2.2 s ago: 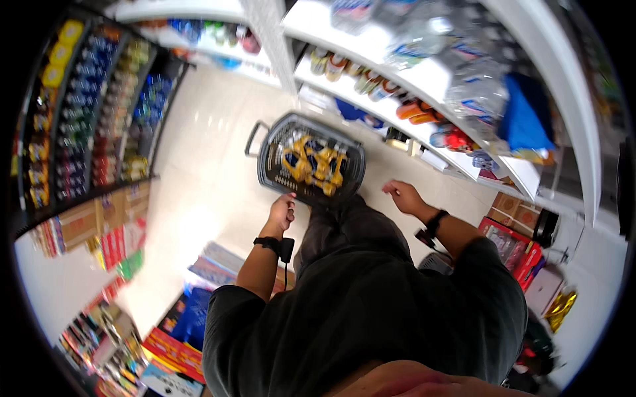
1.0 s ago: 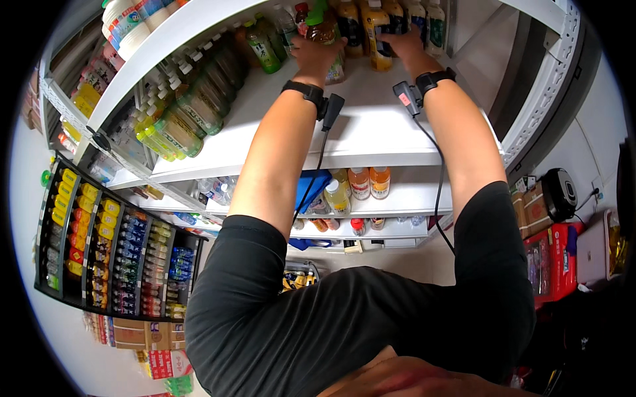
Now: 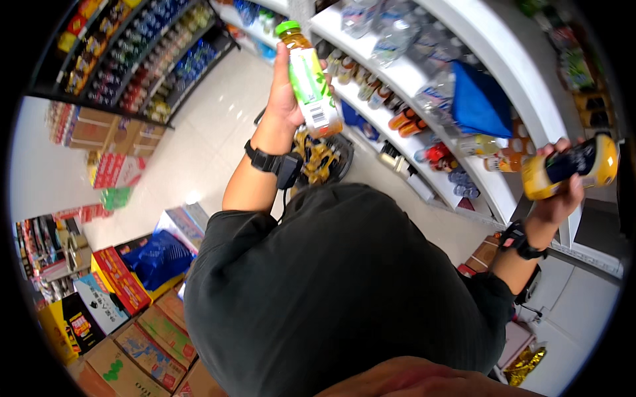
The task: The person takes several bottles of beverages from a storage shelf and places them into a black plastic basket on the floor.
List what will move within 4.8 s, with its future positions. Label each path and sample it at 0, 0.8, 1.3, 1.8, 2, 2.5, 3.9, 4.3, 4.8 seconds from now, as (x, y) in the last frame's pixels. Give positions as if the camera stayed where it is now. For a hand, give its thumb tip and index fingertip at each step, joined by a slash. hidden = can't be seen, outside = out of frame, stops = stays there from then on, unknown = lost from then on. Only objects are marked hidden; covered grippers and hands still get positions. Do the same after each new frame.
green-capped tea bottle: (309, 81) (297, 151) (299, 138) stops
yellow and navy labelled bottle: (568, 167) (355, 191) (332, 166) (327, 156) stops
green-capped tea bottle: hidden hidden hidden hidden hidden (601, 102) (548, 81) (261, 99) (245, 139)
green-capped tea bottle: hidden hidden hidden hidden hidden hidden (570, 61) (577, 68) (413, 171)
left hand: (275, 46)/(316, 53) (303, 159)/(303, 167) (294, 159)/(297, 159) (254, 195)/(255, 197) (269, 141)/(274, 143) (451, 131)/(459, 130) (533, 68)/(508, 13) (222, 93)/(239, 81) (238, 126)/(252, 129)
right hand: (574, 178)/(570, 136) (348, 194)/(354, 194) (325, 166)/(327, 171) (344, 175)/(339, 176) (380, 175)/(371, 174) (526, 199)/(529, 183) (576, 45)/(582, 46) (573, 63)/(583, 62) (436, 168)/(423, 155)

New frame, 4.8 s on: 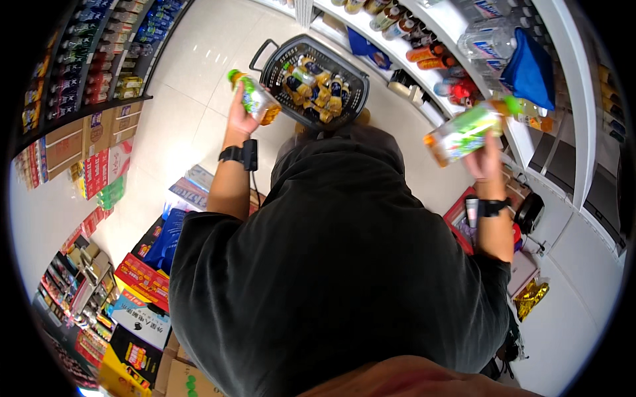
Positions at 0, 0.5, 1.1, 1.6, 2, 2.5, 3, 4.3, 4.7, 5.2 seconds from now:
green-capped tea bottle: (253, 97) (311, 111) (290, 92) stops
green-capped tea bottle: (470, 131) (382, 140) (340, 98) (309, 70) stops
white-capped green tea bottle: hidden hidden hidden hidden hidden hidden hidden (278, 122) (311, 92) (316, 88)
white-capped green tea bottle: hidden hidden hidden hidden hidden hidden hidden (362, 140) (350, 140) (336, 104)
left hand: (241, 84)/(258, 83) (314, 109)/(313, 115) (298, 102)/(298, 102) (263, 184)/(262, 184) (254, 107)/(256, 110) outside unknown
right hand: (492, 129)/(475, 111) (383, 144)/(380, 147) (342, 107)/(348, 96) (334, 84)/(323, 80) (397, 110)/(385, 105) (523, 89)/(530, 73) unknown

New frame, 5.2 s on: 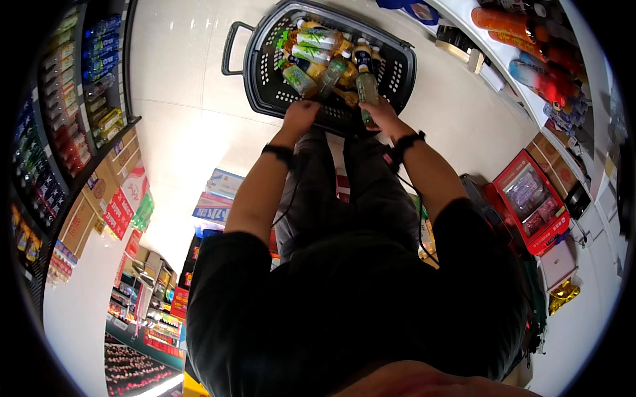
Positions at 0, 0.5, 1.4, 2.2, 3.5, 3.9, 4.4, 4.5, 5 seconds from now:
white-capped green tea bottle: (368, 95) (354, 68) stops
white-capped green tea bottle: hidden hidden hidden hidden (336, 172) (327, 135) (292, 62) (284, 63) (284, 63)
white-capped green tea bottle: hidden hidden hidden hidden (494, 392) (410, 210) (379, 119) (370, 105) (354, 104)
left hand: (317, 107)/(315, 107) (255, 179)/(257, 177) unknown
right hand: (361, 107)/(369, 99) (410, 157)/(401, 151) unknown

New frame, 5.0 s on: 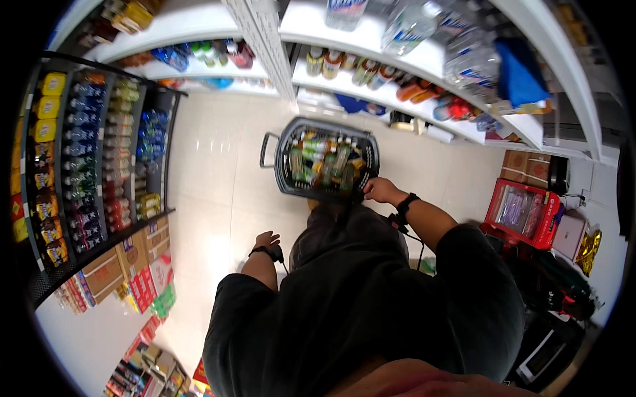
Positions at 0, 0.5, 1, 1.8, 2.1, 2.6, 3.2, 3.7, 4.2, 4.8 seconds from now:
white-capped green tea bottle: hidden hidden hidden hidden hidden (226, 164) (318, 183) (319, 168) stops
white-capped green tea bottle: hidden hidden hidden hidden hidden (591, 110) (410, 220) (366, 178) (339, 159) (339, 159)
left hand: (271, 229)/(273, 228) (333, 129)/(340, 122) unknown
right hand: (365, 197)/(367, 192) (439, 142)/(444, 163) unknown

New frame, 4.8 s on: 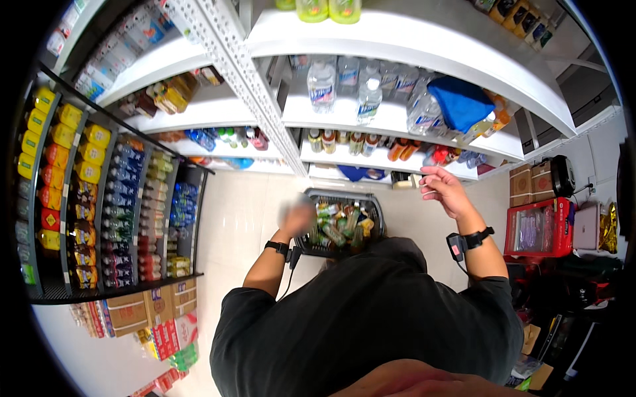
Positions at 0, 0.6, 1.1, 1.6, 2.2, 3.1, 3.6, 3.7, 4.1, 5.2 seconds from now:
white-capped green tea bottle: hidden outside outside outside (295, 215) (322, 259) (328, 219) stops
white-capped green tea bottle: hidden outside outside outside (443, 149) (353, 214) (366, 223) stops
left hand: (313, 212)/(313, 213) outside outside outside (289, 205)/(297, 201) (331, 267)/(327, 273) (337, 227)/(325, 231) (337, 234)/(333, 233) (303, 275)/(301, 275) unknown
right hand: (428, 178)/(423, 169) outside outside outside (459, 130)/(429, 106) (344, 215)/(351, 205) (371, 229)/(377, 217) (371, 235)/(370, 229) (392, 240)/(393, 239) outside

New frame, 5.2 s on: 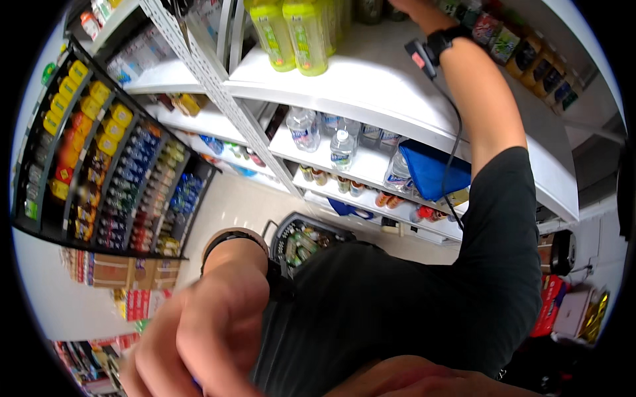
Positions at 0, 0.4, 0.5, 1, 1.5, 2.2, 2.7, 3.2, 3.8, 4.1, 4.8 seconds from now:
lime-yellow drink bottle: (306, 36) (306, 36) (306, 36) (320, 27) (225, 139) (277, 273) (297, 255) stops
white-capped green tea bottle: hidden (392, 9) (378, 7) (382, 3) (428, 32) (365, 318) (341, 291) (315, 254) (315, 254) (315, 254) hidden
lime-yellow drink bottle: hidden hidden hidden hidden (338, 30) (338, 30) (338, 30) (338, 30) (338, 30) (338, 30) (323, 16)
left hand: outside (400, 161)/(393, 132) (358, 15)/outside (343, 40)/(302, 18) (227, 149)/(223, 116) (283, 266)/(286, 271) (304, 267)/(302, 269) (252, 314)/(252, 311) (264, 242)/(265, 243) (276, 164)/(274, 159) (303, 43)/(273, 36)
right hand: outside outside outside outside (423, 24)/(441, 12) (371, 321)/(372, 323) (345, 305)/(351, 297) (324, 278)/(321, 270) (344, 247)/(343, 244) (346, 155)/(347, 146) (311, 10)/outside

